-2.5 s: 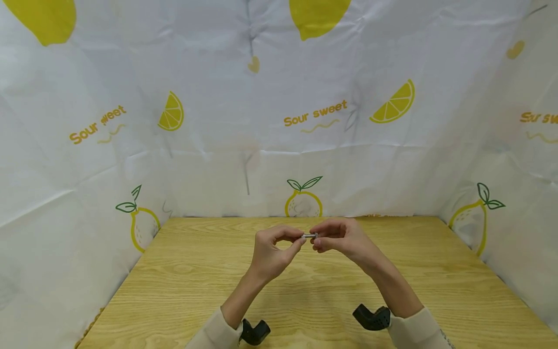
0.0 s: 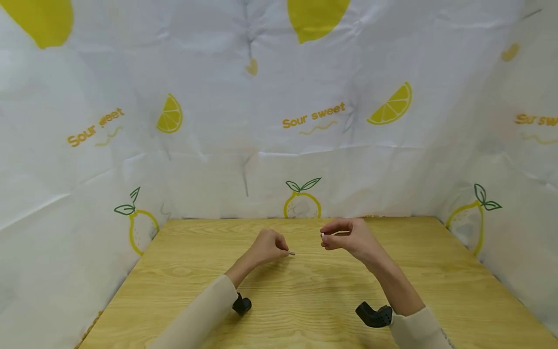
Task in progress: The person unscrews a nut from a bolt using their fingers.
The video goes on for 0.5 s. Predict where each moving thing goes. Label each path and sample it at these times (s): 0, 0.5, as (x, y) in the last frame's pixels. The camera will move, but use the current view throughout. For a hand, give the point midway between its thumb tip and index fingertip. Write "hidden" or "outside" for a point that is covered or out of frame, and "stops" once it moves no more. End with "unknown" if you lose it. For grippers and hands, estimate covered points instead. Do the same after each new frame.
small silver nut: (323, 236) (324, 247)
right hand: (329, 237) (329, 249)

